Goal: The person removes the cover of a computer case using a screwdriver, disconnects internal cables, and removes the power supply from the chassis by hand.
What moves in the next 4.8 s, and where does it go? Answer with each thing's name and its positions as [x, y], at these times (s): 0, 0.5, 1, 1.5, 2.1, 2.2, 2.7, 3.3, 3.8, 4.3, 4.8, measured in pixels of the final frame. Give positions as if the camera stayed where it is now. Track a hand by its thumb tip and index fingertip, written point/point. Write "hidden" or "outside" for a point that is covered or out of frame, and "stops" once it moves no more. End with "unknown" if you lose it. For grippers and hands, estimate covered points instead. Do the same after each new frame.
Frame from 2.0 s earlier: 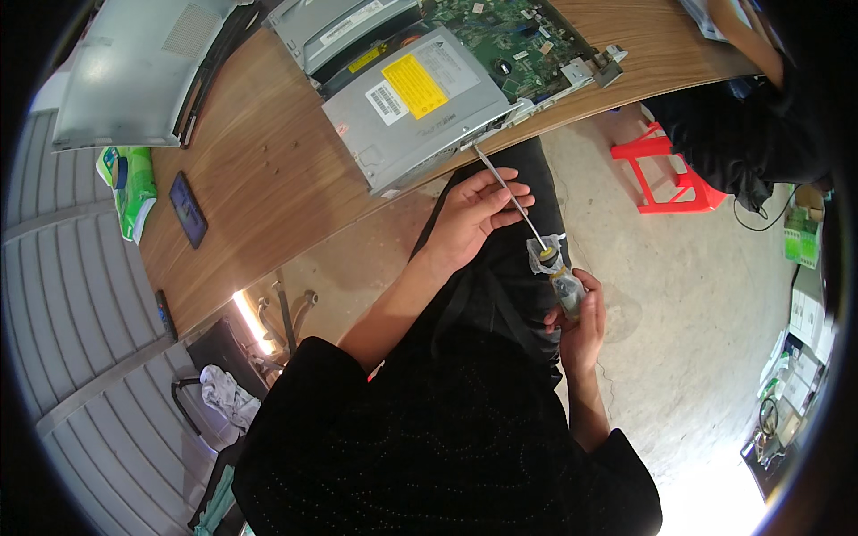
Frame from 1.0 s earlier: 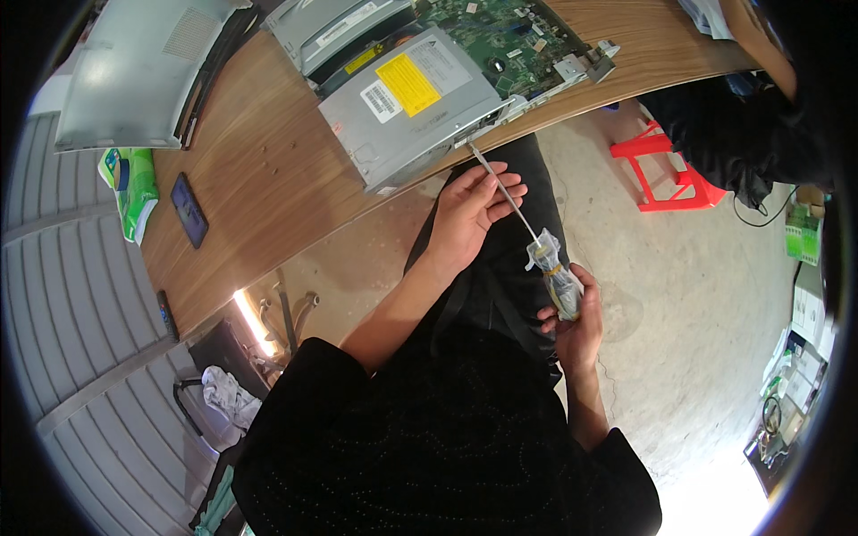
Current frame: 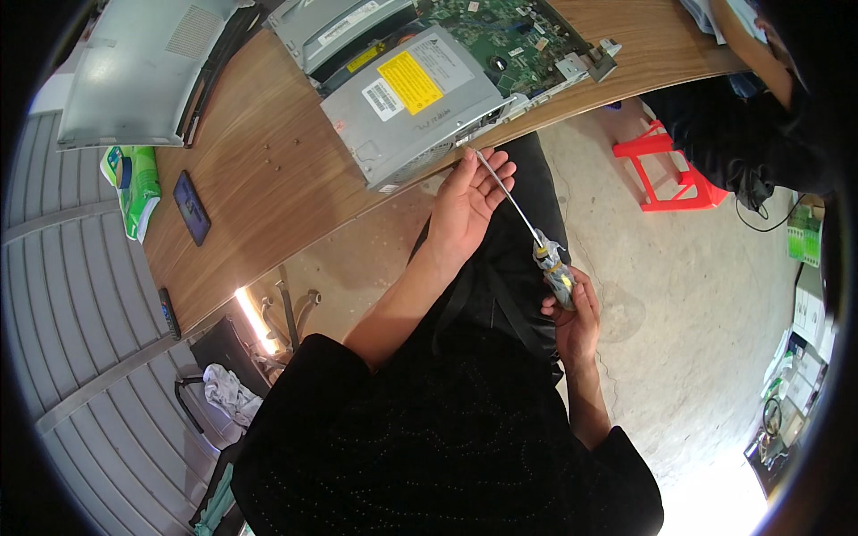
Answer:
screwdriver with wrapped yellow handle: [543, 252] [551, 261] [567, 227] stops
left hand: [466, 154]/[488, 153] [469, 174]/[481, 173] [288, 171]/[281, 165] [210, 242]/[193, 242] [212, 242]/[194, 236] [211, 243]/[195, 237] [201, 206]/[186, 219] [204, 201]/[175, 219] [198, 179]/[180, 184] [195, 224]/[191, 224] [189, 227]/[188, 224]
right hand: [583, 283]/[564, 267] [592, 286]/[574, 275] [595, 261]/[576, 253] stops

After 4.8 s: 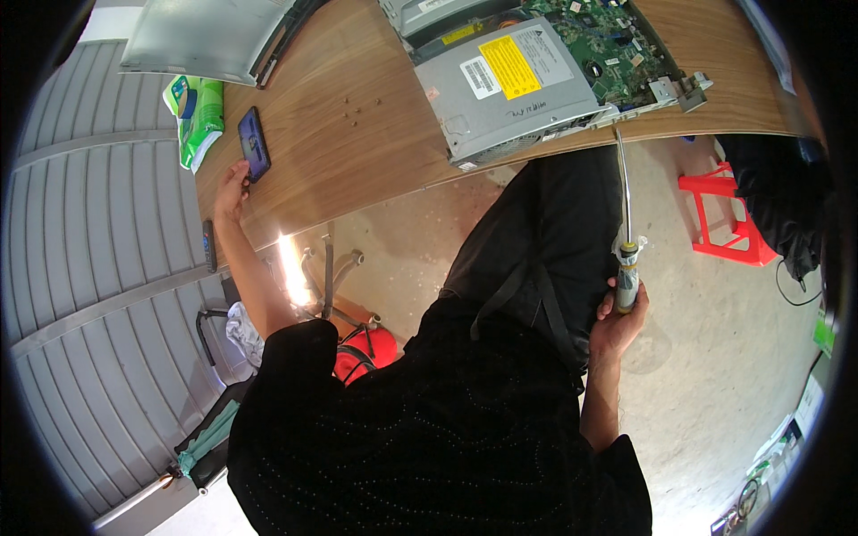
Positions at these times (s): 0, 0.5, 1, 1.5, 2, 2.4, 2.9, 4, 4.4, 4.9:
screwdriver with wrapped yellow handle: [629, 248] [628, 249] [625, 246] [620, 274] [599, 256] [596, 257] [564, 266] [599, 139] [608, 139] [619, 116]
left hand: [248, 165]/[247, 162] [257, 171]/[250, 160] [246, 159]/[240, 164] [420, 147]/[393, 107] [371, 112]/[345, 92] [467, 72]/[461, 47] [458, 63]/[454, 51] [452, 59]/[457, 45] [433, 45]/[441, 33] [447, 79]/[432, 53]
right hand: [644, 287]/[627, 273] [644, 286]/[628, 273] [644, 286]/[627, 273] [641, 299]/[623, 287] [634, 286]/[612, 274] [629, 294]/[609, 283] [599, 269]/[608, 244] [589, 149]/[599, 84] [598, 146]/[602, 84] [608, 137]/[588, 79]

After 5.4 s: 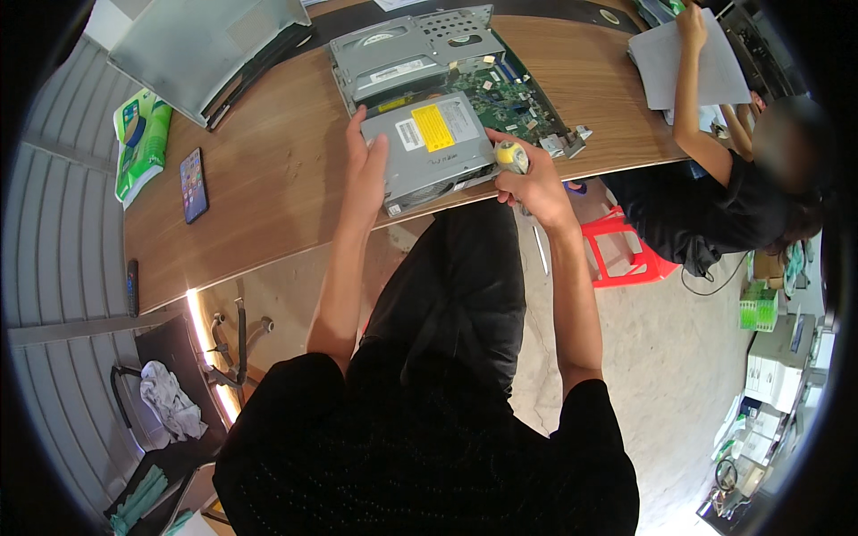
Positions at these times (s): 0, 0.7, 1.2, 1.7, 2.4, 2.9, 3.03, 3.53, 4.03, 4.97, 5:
screwdriver with wrapped yellow handle: [512, 159] [507, 164] [512, 172] [586, 209] [569, 194] [554, 176] [551, 171] [554, 160] [567, 154] [556, 145] [556, 146]
grey power supply with yellow label: [426, 145] [427, 139] [428, 140] [502, 205] [516, 223] [500, 205] [492, 199] [492, 191] [498, 175] [491, 140] [493, 140]
open computer chassis with motherboard: [440, 91] [442, 86] [437, 89] [458, 134] [462, 138] [456, 125] stops
left hand: [383, 133]/[372, 110] [378, 137]/[363, 121] [389, 153]/[368, 127] [467, 250]/[421, 193] [491, 280]/[445, 217] [481, 263]/[433, 198] [476, 255]/[428, 193] [473, 244]/[429, 184] [476, 225]/[439, 160] [504, 193]/[507, 132] [503, 190]/[509, 135]
right hand: [499, 180]/[486, 139] [496, 184]/[487, 131] [499, 190]/[492, 149] [572, 228]/[558, 186] [544, 212]/[554, 184] [535, 200]/[544, 166] [531, 197]/[542, 168] [524, 180]/[540, 170] [531, 167]/[545, 164] [528, 157]/[539, 163] [527, 158]/[538, 163]

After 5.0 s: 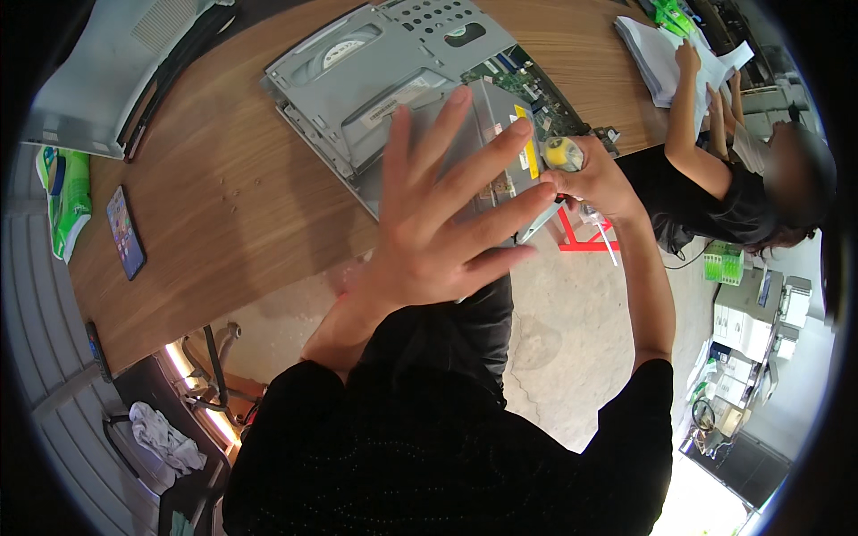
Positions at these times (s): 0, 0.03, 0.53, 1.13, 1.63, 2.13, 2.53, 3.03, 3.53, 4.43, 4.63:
screwdriver with wrapped yellow handle: [567, 161] [567, 161] [609, 155] [611, 176] [476, 298] [469, 296] [479, 298] [654, 152] [606, 185] [575, 87] [583, 96]
grey power supply with yellow label: [489, 154] [493, 154] [454, 97] [449, 28] [442, 30] [427, 29] [443, 35] [469, 46] [453, 56] [415, 71] [419, 72]
open computer chassis with motherboard: [433, 114] [433, 114] [433, 114] [433, 114] [433, 114] [433, 114] [433, 114] [433, 114] [424, 130] [414, 145] [414, 145]
left hand: [520, 248]/[545, 190] [517, 242]/[546, 192] [387, 6]/[394, 6] outside outside outside outside [496, 30]/outside [406, 83]/outside [375, 141]/outside [378, 144]/outside
right hand: [535, 179]/[540, 176] [534, 179]/[539, 176] [567, 103]/[558, 123] [593, 151]/[580, 137] [454, 310]/[464, 308] [451, 306]/[459, 306] [463, 303]/[470, 297] [642, 143]/[654, 140] [600, 163]/[594, 159] [555, 87]/[560, 61] [487, 127]/[487, 121]

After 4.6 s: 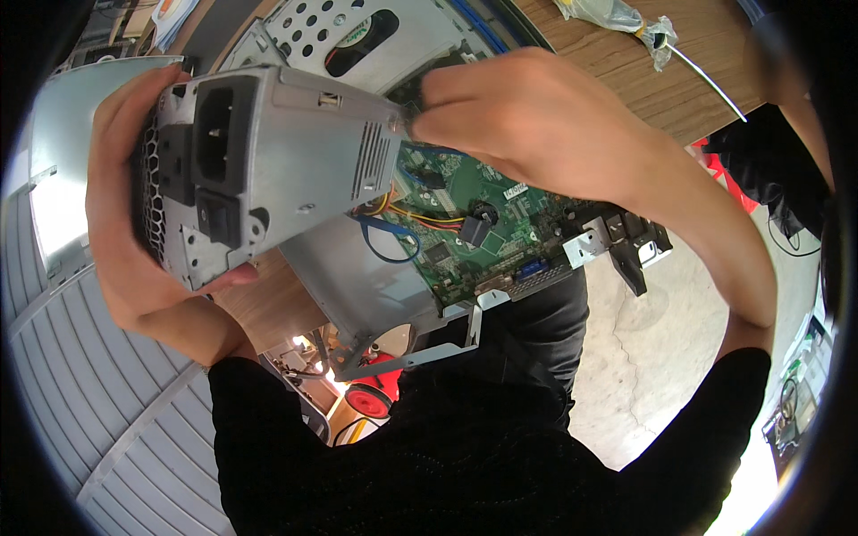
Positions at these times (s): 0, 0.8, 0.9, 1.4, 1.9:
grey power supply with yellow label: [268, 167] [239, 170] [246, 164] [278, 135] [265, 113]
left hand: [266, 281]/[165, 59] [272, 244]/[175, 63] [290, 253]/[193, 46] [280, 201]/[198, 40] [270, 191]/[197, 48]
right hand: [466, 141]/[462, 131] [461, 118]/[429, 104] [469, 121]/[441, 105] [458, 113]/[430, 86] [450, 101]/[449, 91]

